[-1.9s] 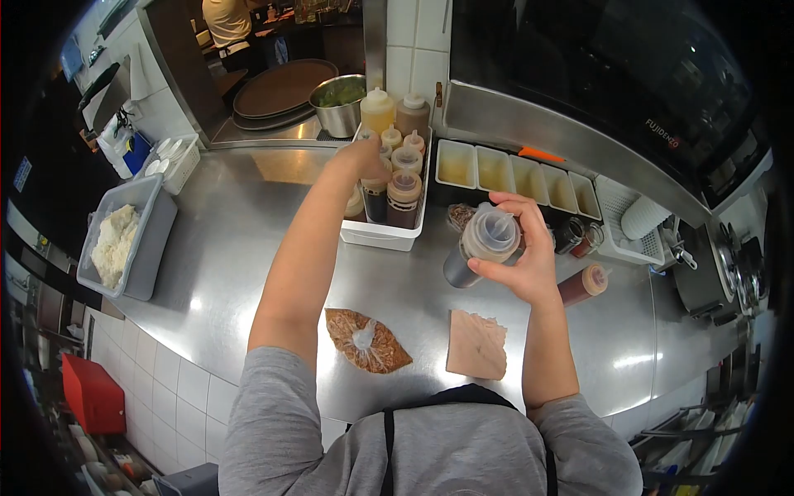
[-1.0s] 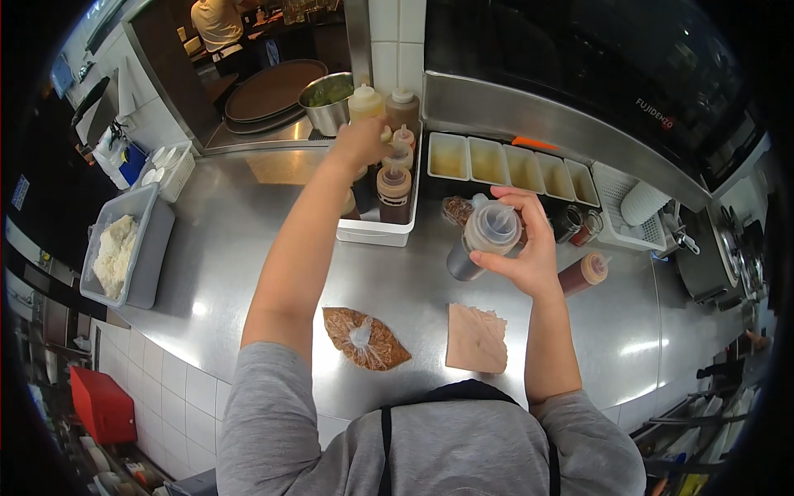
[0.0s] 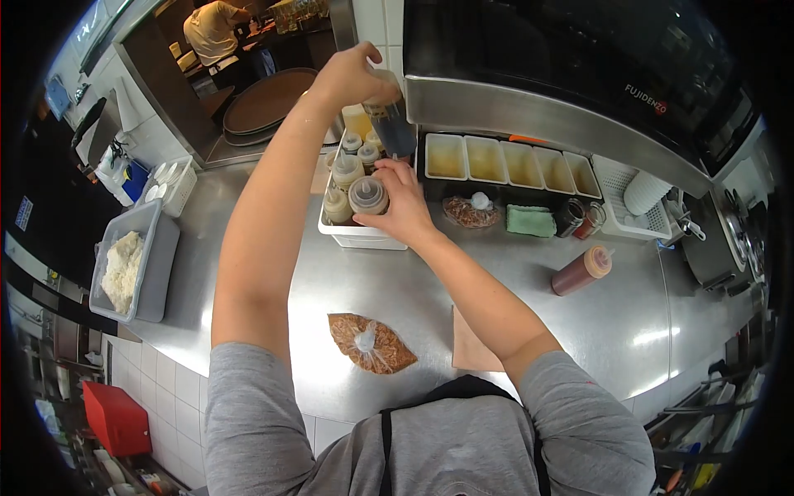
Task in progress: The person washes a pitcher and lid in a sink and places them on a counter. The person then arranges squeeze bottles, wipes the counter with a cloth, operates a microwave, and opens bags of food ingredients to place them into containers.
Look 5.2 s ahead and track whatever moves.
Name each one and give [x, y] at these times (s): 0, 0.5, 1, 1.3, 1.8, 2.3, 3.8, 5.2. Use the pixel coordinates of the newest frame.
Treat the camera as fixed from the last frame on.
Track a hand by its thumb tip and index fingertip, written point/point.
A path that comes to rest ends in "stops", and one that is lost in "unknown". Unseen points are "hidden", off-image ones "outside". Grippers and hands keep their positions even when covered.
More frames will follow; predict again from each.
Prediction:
dark sauce squeeze bottle with grey cap: [368, 202] [372, 205] [372, 205] [372, 205] [372, 205] [364, 208] [375, 127] [391, 185]
dark sauce squeeze bottle with yellowish cap: [390, 117] [376, 96] [375, 109] [397, 158] [396, 167] [396, 177] [367, 206] [367, 206]
brown sauce squeeze bottle with orange cap: [393, 189] [393, 184] [395, 178] hidden hidden hidden [400, 167] [432, 139]
left hand: [391, 91]/[375, 59] [377, 75]/[354, 44] [381, 85]/[362, 49] [405, 130]/[393, 89] [408, 146]/[391, 113] [369, 205]/[358, 155] [373, 120]/[360, 83] [393, 190]/[381, 161]
right hand: [362, 217]/[376, 175] [393, 190]/[401, 154] [400, 182]/[408, 145] [436, 171]/[453, 142] [379, 186]/[404, 140] [383, 195]/[406, 151] [390, 174]/[399, 142] [442, 115]/[451, 108]

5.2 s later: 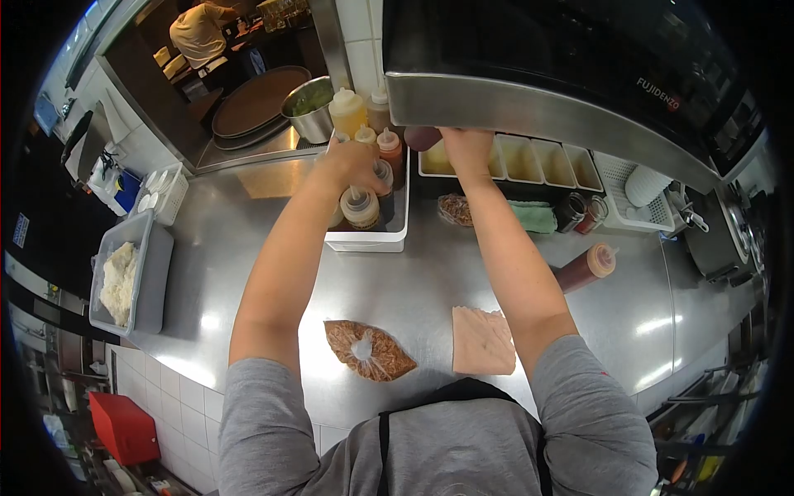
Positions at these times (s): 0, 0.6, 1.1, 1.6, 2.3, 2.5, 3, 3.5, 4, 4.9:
brown sauce squeeze bottle with orange cap: [423, 138] [403, 153] [393, 147] [385, 141] [370, 160] stops
red sauce squeeze bottle: [587, 268] [587, 268] [587, 268] [587, 268] [587, 268] [587, 268] [587, 268] [587, 268] [587, 268] [670, 285]
white plastic bottle basket: [368, 223] [368, 223] [368, 223] [368, 223] [368, 223] [368, 223] [368, 223] [367, 223] [364, 207] [364, 207]
pink cloth: [483, 341] [483, 341] [483, 341] [483, 341] [483, 341] [483, 341] [483, 341] [483, 341] [483, 341] [535, 335]
left hand: [385, 193]/[371, 162] [366, 170]/[364, 163] [380, 181]/[380, 161] [386, 192]/[368, 174] [326, 186]/[317, 178] [307, 201]/[294, 189] [329, 212]/[315, 194] [315, 200]/[310, 189] [283, 294]/[258, 276] [557, 360]/[546, 331]
right hand: [433, 111]/[442, 103] [412, 129]/[434, 109] [377, 142]/[394, 115] [372, 143]/[389, 123] [365, 162]/[373, 149] [364, 161]/[380, 140] [373, 193]/[383, 159] [391, 190]/[413, 168] [612, 260]/[655, 254] [669, 285]/[685, 274]

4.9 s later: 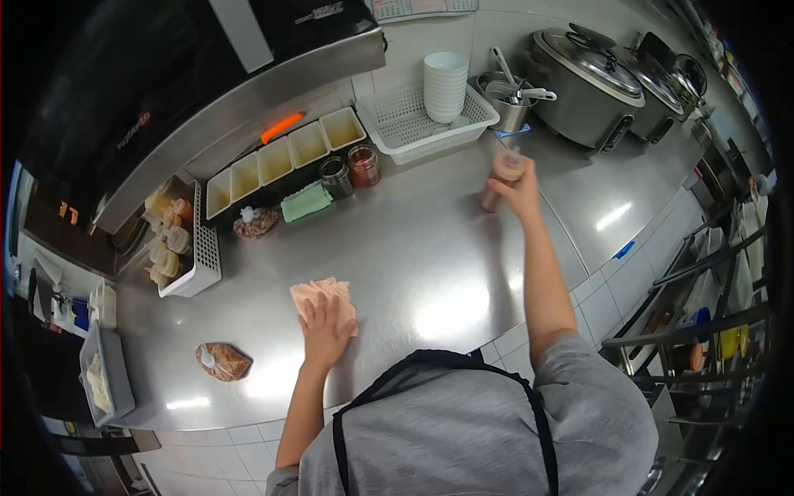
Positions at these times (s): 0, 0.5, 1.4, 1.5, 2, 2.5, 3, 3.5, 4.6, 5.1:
red sauce squeeze bottle: [501, 181] [532, 199] [476, 60] [474, 60] [474, 68] hidden hidden hidden hidden hidden
pink cloth: [324, 306] [345, 284] [345, 273] [345, 273] [344, 272] [337, 283] [308, 291] [320, 295] stops
plastic bag of golden-brown flakes: [223, 361] [223, 361] [223, 361] [223, 361] [223, 361] [223, 361] [224, 359] [299, 356] [300, 374] [278, 367]
left hand: [352, 323]/[333, 298] [372, 296]/[360, 273] [363, 285]/[349, 267] unknown
right hand: [491, 183]/[514, 159] [528, 194]/[539, 164] [467, 49]/[482, 40] [463, 50]/[477, 42] [492, 49]/[497, 43] [400, 280]/[394, 273] [310, 318]/[310, 305] [263, 356]/[264, 346] [274, 361]/[272, 354] [268, 355]/[268, 349]

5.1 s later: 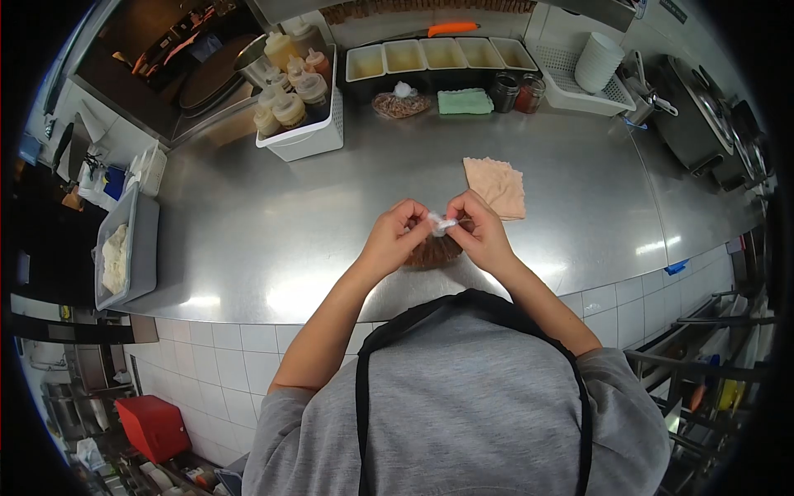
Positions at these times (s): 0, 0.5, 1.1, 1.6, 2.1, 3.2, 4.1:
plastic bag of golden-brown flakes: [433, 248] [423, 235] [432, 230] [426, 247] [439, 226] [332, 200] [332, 200]
plastic bag of reddish-brown bits: [401, 103] [401, 103] [401, 103] [401, 103] [401, 103] [402, 113] [425, 225]
left hand: [430, 222]/[428, 222] [435, 203]/[431, 191] [418, 220]/[409, 210] [427, 224]/[417, 205] [407, 200]/[401, 198] [290, 203]/[278, 192] [415, 219]/[405, 192]
right hand: [447, 226]/[451, 218] [429, 235]/[428, 212] [448, 221]/[452, 203] [448, 218]/[448, 202] [467, 199]/[464, 198] [416, 109]/[413, 101] [409, 174]/[412, 175]

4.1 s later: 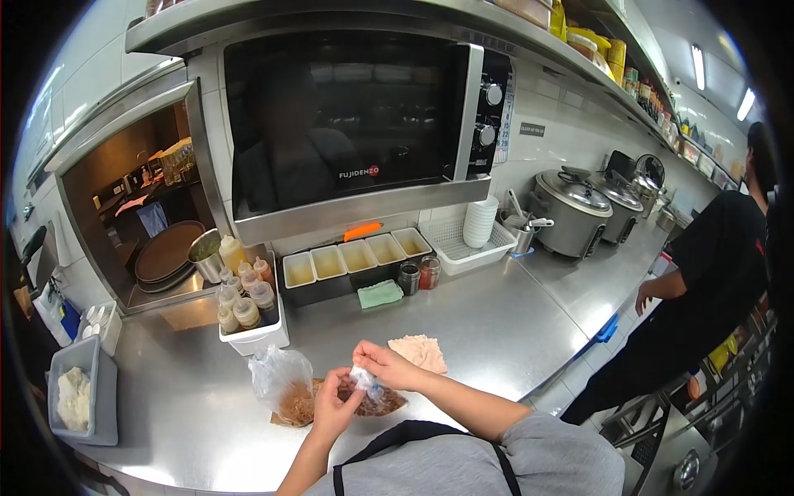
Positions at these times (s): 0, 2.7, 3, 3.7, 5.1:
plastic bag of reddish-brown bits: [371, 396] [357, 379] stops
black microwave door: [347, 118] [347, 118] [356, 124] [405, 161] [184, 223]
translucent blue plastic container: hidden hidden hidden [634, 100] [370, 117]

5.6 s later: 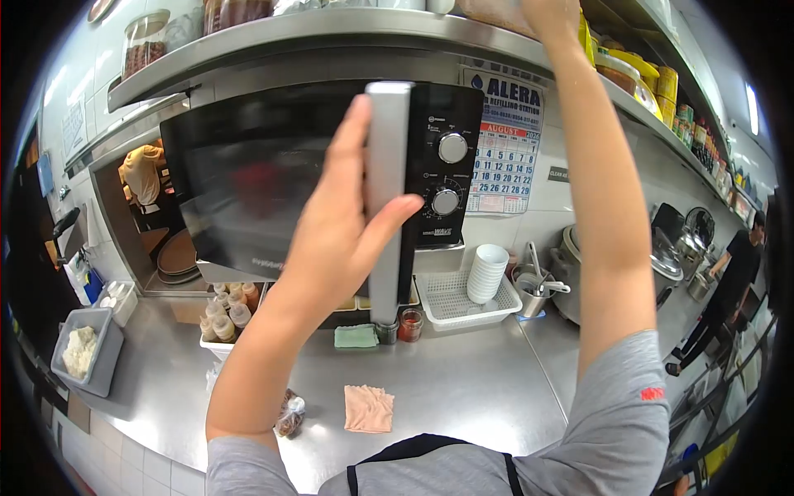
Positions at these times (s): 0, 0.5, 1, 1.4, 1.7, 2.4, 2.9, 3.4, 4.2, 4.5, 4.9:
black microwave door: [285, 186] [292, 174] stops
food container with beige lid: hidden hidden outside [587, 13] [696, 34] [521, 381] [500, 385] stops
food container with brown contents: [499, 15] [499, 15] [499, 15] [499, 15] [499, 15] [499, 15] hidden hidden [549, 39] [565, 46] [646, 74]
left hand: [415, 203]/[361, 107] [418, 160]/[386, 98] [419, 162]/[388, 101] stops

